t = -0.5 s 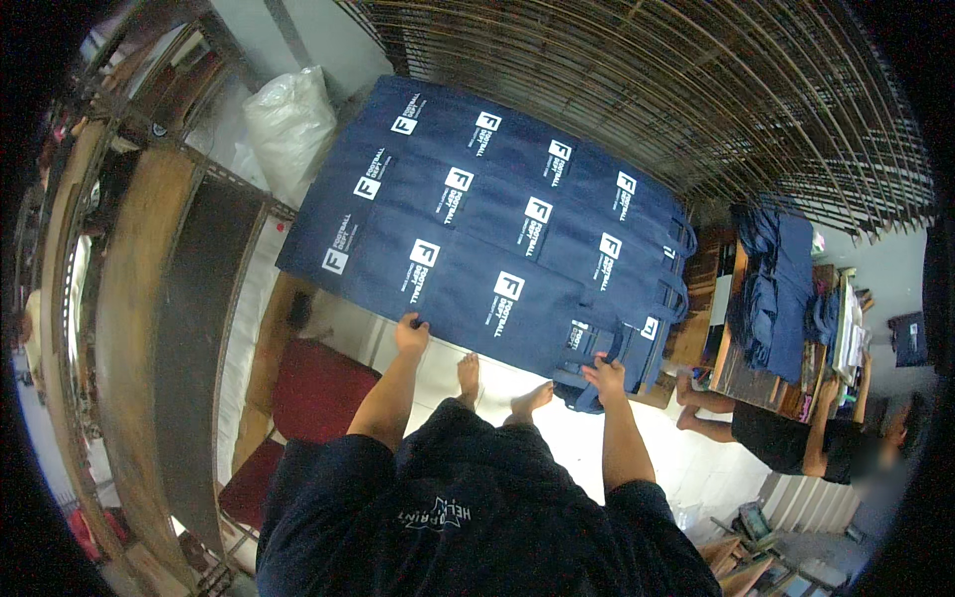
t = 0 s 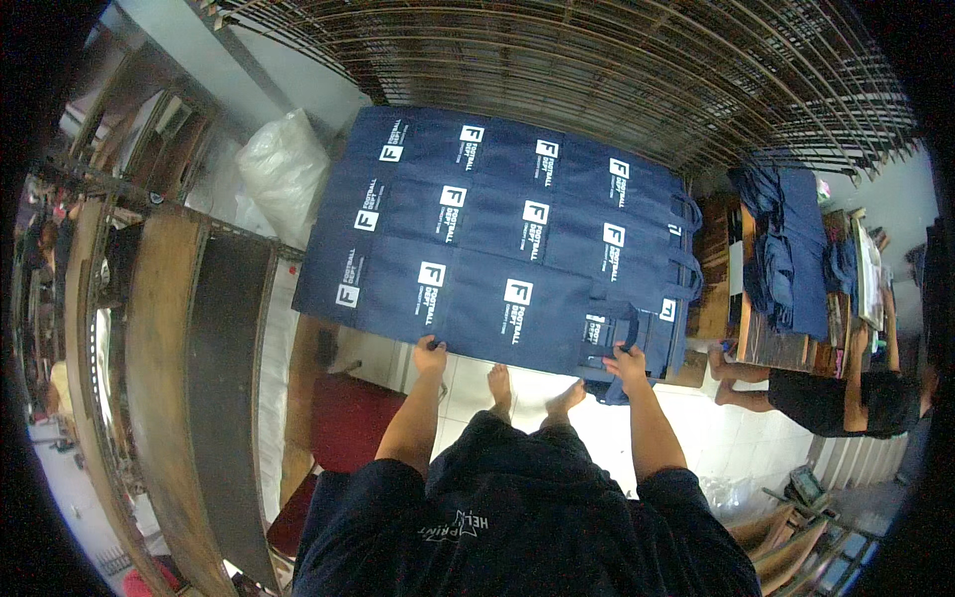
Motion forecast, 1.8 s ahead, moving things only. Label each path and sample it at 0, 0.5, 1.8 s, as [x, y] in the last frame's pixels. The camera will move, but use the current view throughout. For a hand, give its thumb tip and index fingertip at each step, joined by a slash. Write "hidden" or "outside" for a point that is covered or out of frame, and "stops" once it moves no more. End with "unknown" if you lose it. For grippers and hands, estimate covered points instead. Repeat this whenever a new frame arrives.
right hand: [616, 348]/[616, 344] [617, 344]/[616, 345] [630, 377]/[636, 374]

